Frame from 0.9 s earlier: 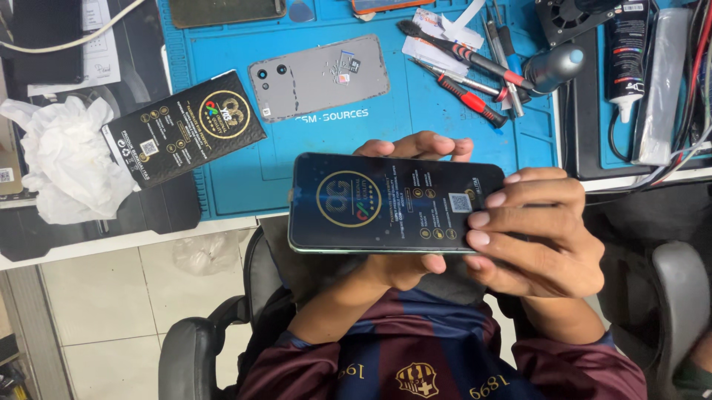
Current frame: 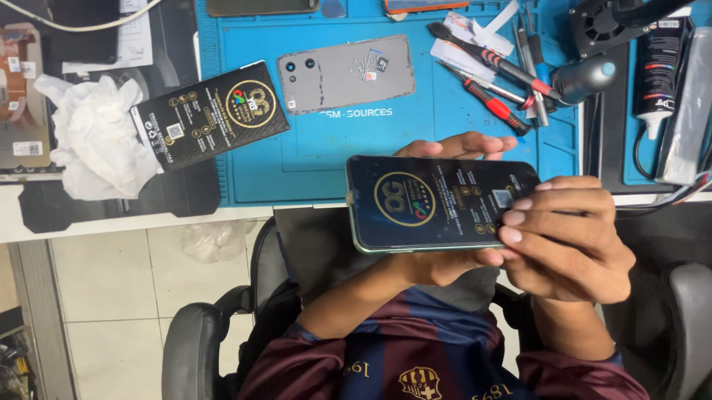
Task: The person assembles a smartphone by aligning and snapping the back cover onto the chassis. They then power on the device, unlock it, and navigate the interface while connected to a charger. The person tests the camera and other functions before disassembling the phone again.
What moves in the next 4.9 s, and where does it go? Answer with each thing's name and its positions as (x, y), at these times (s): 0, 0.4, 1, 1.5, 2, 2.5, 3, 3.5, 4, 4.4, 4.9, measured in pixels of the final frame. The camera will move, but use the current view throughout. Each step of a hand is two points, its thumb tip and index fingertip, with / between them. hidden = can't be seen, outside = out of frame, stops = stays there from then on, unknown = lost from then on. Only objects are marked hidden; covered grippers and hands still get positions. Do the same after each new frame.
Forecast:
green smartphone with printed screen protector: (443, 204) (437, 206) (518, 162) (496, 164) (462, 174) (453, 226) (450, 204) (454, 188) (482, 207) (475, 202) (479, 201)
left hand: (497, 266)/(438, 160) (506, 241)/(427, 151) (526, 237)/(501, 167) (515, 224)/(479, 150) (486, 202)/(498, 180) (460, 231)/(465, 212) (438, 212)/(427, 187) (414, 181)/(403, 165) (463, 232)/(463, 168) (480, 212)/(475, 190) (480, 206)/(479, 187)
right hand: (489, 246)/(508, 231) (493, 207)/(510, 198) (507, 168)/(486, 136) (463, 201)/(450, 156) (457, 193)/(430, 169) (443, 224)/(428, 242) (582, 188)/(441, 168) (527, 217)/(545, 195) (480, 222)/(507, 197) (474, 212)/(508, 191) (478, 211)/(508, 186)

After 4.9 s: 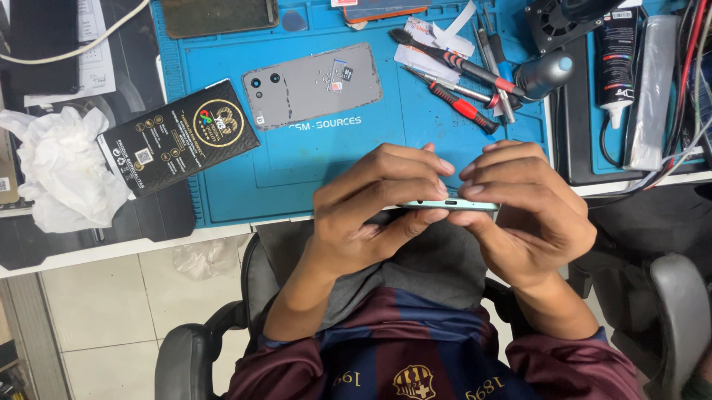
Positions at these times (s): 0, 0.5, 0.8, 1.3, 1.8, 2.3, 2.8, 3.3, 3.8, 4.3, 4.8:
green smartphone with printed screen protector: (445, 204) (441, 204) (422, 198) (364, 182) (313, 181) (329, 180) (375, 182) (382, 178) (407, 114) (377, 77) (365, 142)
left hand: (446, 210)/(441, 191) (446, 215)/(438, 191) (429, 211)/(417, 190) (372, 189)/(351, 172) (304, 188)/(282, 167) (332, 187)/(317, 174) (334, 207)/(311, 193) (351, 193)/(331, 177) (364, 149)/(351, 145) (344, 123)/(356, 119) (340, 178)/(274, 66)
right hand: (446, 214)/(473, 187) (455, 205)/(477, 190) (450, 203)/(462, 180) (382, 187)/(393, 161) (330, 188)/(328, 172) (341, 194)/(346, 171) (424, 189)/(455, 163) (433, 176)/(456, 172) (415, 136)/(476, 58) (460, 125)/(385, 104) (437, 198)/(401, 106)

